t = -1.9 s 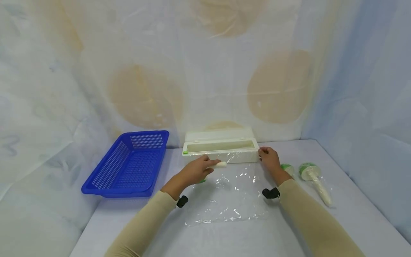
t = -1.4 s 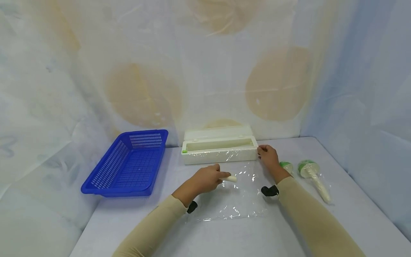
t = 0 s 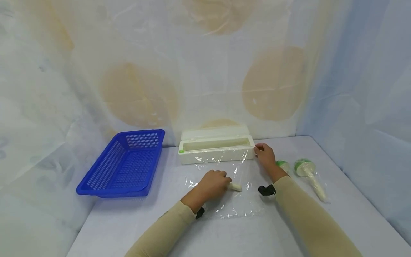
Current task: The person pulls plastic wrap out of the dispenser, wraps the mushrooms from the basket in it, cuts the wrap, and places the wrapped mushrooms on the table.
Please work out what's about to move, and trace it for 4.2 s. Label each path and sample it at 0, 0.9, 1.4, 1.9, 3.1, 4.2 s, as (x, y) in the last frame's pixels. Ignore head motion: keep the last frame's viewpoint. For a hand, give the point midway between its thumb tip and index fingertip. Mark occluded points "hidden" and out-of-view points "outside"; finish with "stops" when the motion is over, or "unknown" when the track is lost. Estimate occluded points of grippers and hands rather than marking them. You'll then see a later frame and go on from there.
green-capped toy mushroom: (229, 186) (221, 194) stops
clear plastic wrap sheet: (231, 186) (231, 186) (231, 186) (231, 186) (223, 187) (222, 180)
left hand: (229, 186) (214, 191) (211, 196) (196, 212) (193, 217) (194, 191)
right hand: (259, 147) (259, 165) (256, 189) (259, 211) (261, 208) (257, 191)

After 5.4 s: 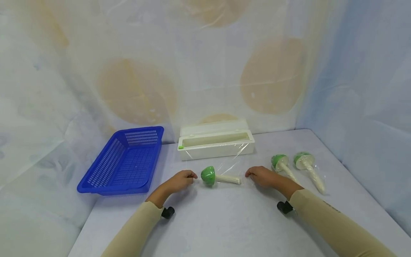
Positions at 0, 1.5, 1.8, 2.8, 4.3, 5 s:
green-capped toy mushroom: (219, 178) (217, 168) (216, 164) (216, 163) (218, 165) (219, 164)
clear plastic wrap sheet: (220, 168) (218, 162) stops
left hand: (198, 181) (197, 169) (196, 167) stops
right hand: (251, 177) (249, 168) (248, 165) (247, 162) (247, 160) (251, 154)

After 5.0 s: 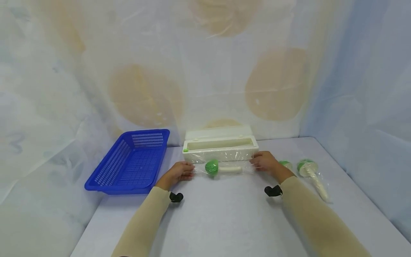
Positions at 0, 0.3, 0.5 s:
right hand: (254, 159) (253, 150) unknown

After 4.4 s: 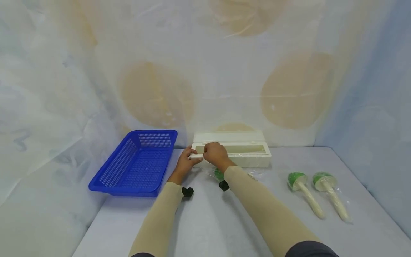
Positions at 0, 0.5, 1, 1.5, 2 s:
right hand: (209, 154) (217, 154) (226, 154) (237, 153) unknown

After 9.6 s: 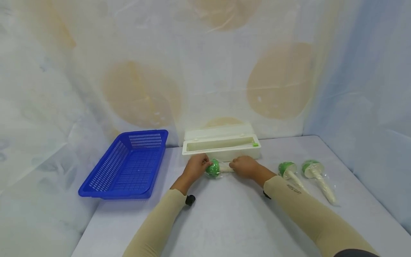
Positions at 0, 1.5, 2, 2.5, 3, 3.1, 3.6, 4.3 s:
green-capped toy mushroom: (220, 168) (222, 168) (221, 166) (223, 163) (224, 158) (225, 160) (222, 164) (217, 165)
clear plastic wrap sheet: (220, 167) (222, 168) (221, 166) (223, 163) (224, 158) (225, 160) (222, 164) (217, 165)
left hand: (214, 164) (213, 161) (214, 167) (216, 164) (216, 161) (217, 162) (217, 158) (214, 148)
right hand: (237, 168) (238, 173) (239, 169) (245, 163) (241, 152) (239, 154) (233, 168) (230, 168)

